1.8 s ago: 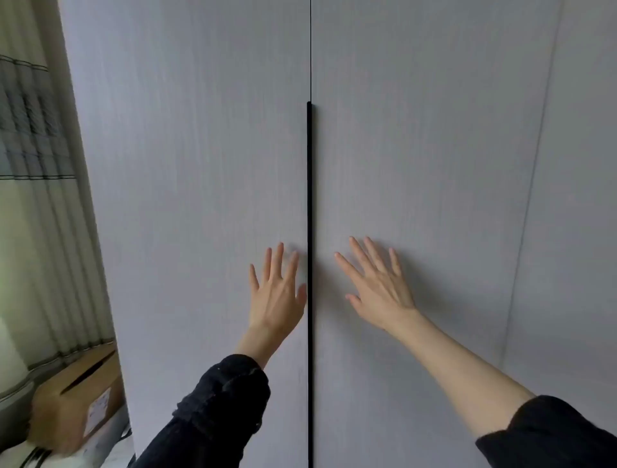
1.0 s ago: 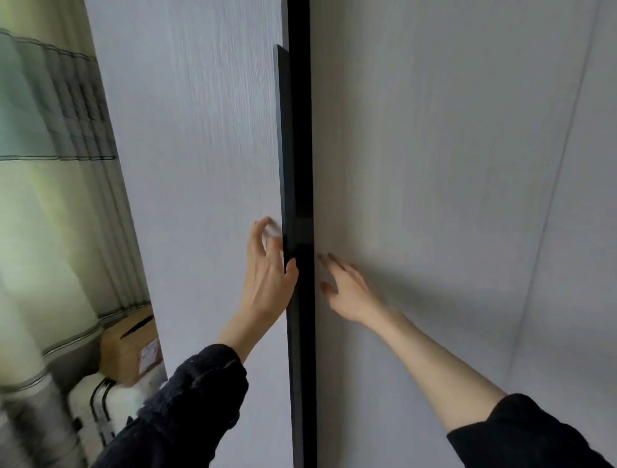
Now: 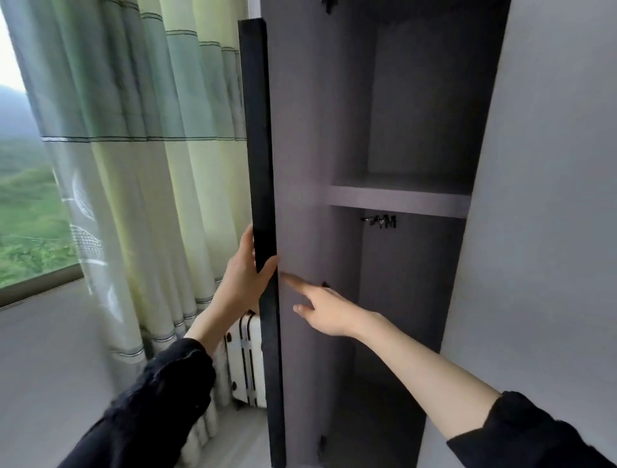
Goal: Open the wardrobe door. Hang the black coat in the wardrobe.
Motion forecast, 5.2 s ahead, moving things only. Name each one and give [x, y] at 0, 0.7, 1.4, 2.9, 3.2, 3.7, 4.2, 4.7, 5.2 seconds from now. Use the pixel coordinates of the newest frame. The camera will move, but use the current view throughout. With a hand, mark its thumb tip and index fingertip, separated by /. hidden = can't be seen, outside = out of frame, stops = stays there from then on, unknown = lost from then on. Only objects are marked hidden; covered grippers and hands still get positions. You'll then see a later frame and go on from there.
wardrobe door with long black handle: [292, 236] [265, 212] [265, 212] hidden hidden hidden hidden hidden hidden
plain grey wardrobe door: [545, 232] [545, 232] [589, 192] outside outside outside outside hidden hidden
left hand: [276, 256]/[259, 222] [362, 256]/[368, 236] [472, 201]/[490, 194] outside outside unknown
right hand: [292, 302]/[278, 266] [415, 259]/[414, 229] [505, 259]/[505, 224] outside outside unknown

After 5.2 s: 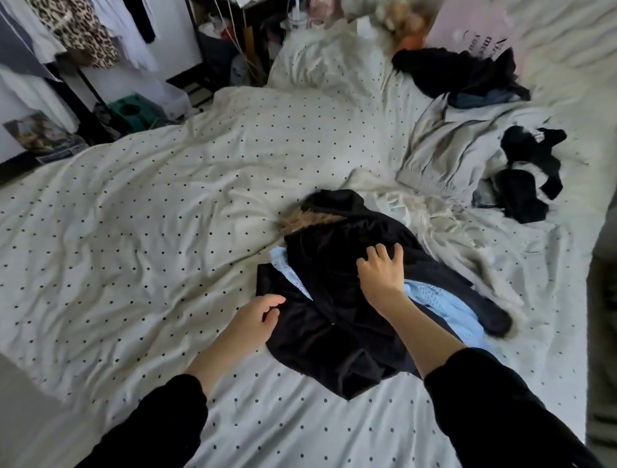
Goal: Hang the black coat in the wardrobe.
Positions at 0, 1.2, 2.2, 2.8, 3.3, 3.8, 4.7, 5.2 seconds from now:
black coat with fur trim: [357, 251] [433, 269] [420, 313] [451, 334] outside outside hidden hidden
left hand: [274, 305]/[284, 294] [373, 231]/[387, 164] [413, 378]/[419, 391] [426, 263]/[439, 241] outside unknown
right hand: [367, 277]/[362, 263] [572, 223]/[544, 237] [465, 351]/[489, 394] [554, 291]/[520, 288] outside unknown

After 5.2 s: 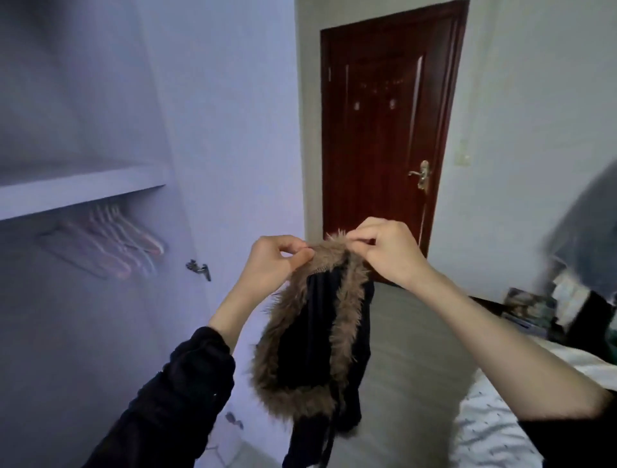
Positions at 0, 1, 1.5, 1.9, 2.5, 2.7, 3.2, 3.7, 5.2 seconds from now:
black coat with fur trim: [316, 343] [31, 409] [48, 354] [50, 352] [28, 356] [28, 355] [26, 362] [16, 386] outside
blue wire hanger: [66, 251] [66, 251] [66, 251] [64, 242] [66, 250] [72, 248] [35, 269] [72, 284] [23, 338]
left hand: [310, 253]/[308, 260] outside outside outside outside outside outside outside outside
right hand: [346, 243]/[341, 239] [14, 299]/[8, 302] [59, 296]/[57, 300] [79, 261]/[73, 253] [60, 248]/[48, 244] [61, 245]/[52, 239] [51, 269]/[44, 269] [56, 276]/[69, 283] outside/[1, 329]

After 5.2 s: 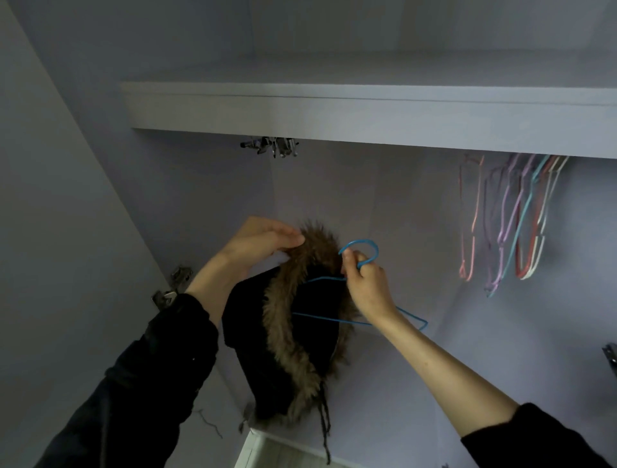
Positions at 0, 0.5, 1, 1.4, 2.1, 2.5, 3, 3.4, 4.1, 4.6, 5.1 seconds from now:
black coat with fur trim: [284, 328] [294, 364] [292, 343] [286, 320] [301, 322] [317, 312] [318, 311] [305, 331] [311, 327] [321, 329] [309, 332]
blue wire hanger: [347, 297] [346, 303] [329, 256] [313, 245] [281, 261] [295, 250] [284, 269] [274, 278] [276, 288] [290, 283] [297, 288]
left hand: [303, 239]/[301, 237] [327, 276]/[325, 267] [299, 249]/[290, 252] [275, 231]/[272, 223] [240, 255]/[249, 243] [264, 239]/[266, 219] [238, 272]/[252, 248] [222, 289]/[235, 260] [234, 281]/[247, 257] [239, 292]/[258, 268] [266, 281]/[286, 256]
right hand: [347, 249]/[342, 270] [354, 238]/[361, 272] [349, 307]/[353, 309] [339, 298]/[347, 309] [387, 255]/[386, 249] [401, 239]/[399, 233] [414, 228]/[411, 224] [398, 268]/[398, 263] [390, 261]/[379, 262] [390, 265]/[405, 243] [340, 273]/[338, 274]

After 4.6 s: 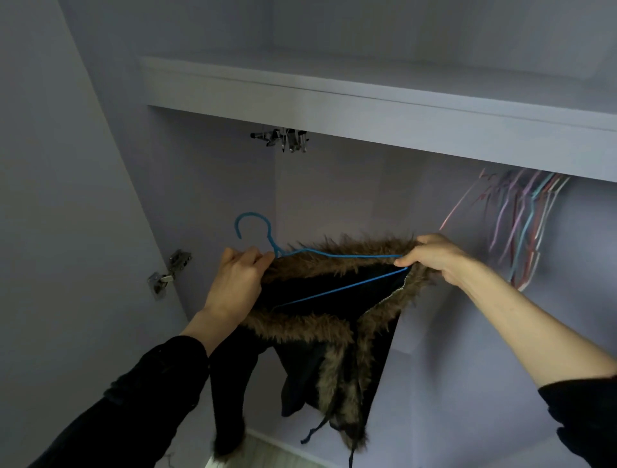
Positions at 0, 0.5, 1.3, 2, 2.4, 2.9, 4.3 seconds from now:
black coat with fur trim: [318, 323] [307, 325] [295, 353] [317, 330] [318, 343] [298, 347] [342, 257]
blue wire hanger: [294, 275] [302, 280] [297, 285] [311, 280] [309, 279] [301, 284] [364, 162]
left hand: [240, 280]/[261, 258] [268, 271]/[290, 249] [247, 297]/[237, 277] [269, 275]/[264, 259] [273, 266]/[275, 265] [248, 276]/[262, 264] [276, 174]/[294, 113]
right hand: [391, 266]/[406, 247] [342, 270]/[340, 271] [328, 282]/[330, 281] [342, 279]/[346, 279] [341, 280]/[341, 275] [366, 307]/[367, 305] [366, 222]/[368, 214]

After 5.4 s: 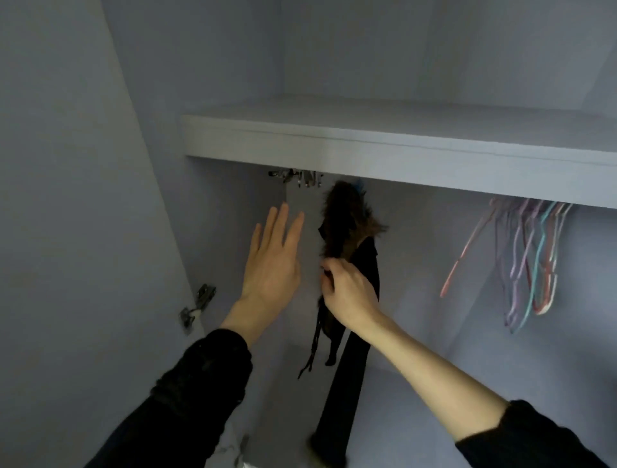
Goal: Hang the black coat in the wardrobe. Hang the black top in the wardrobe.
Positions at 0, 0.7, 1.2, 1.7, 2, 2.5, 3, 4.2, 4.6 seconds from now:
left hand: [287, 255]/[297, 210] outside unknown
right hand: [323, 272]/[320, 262] outside unknown

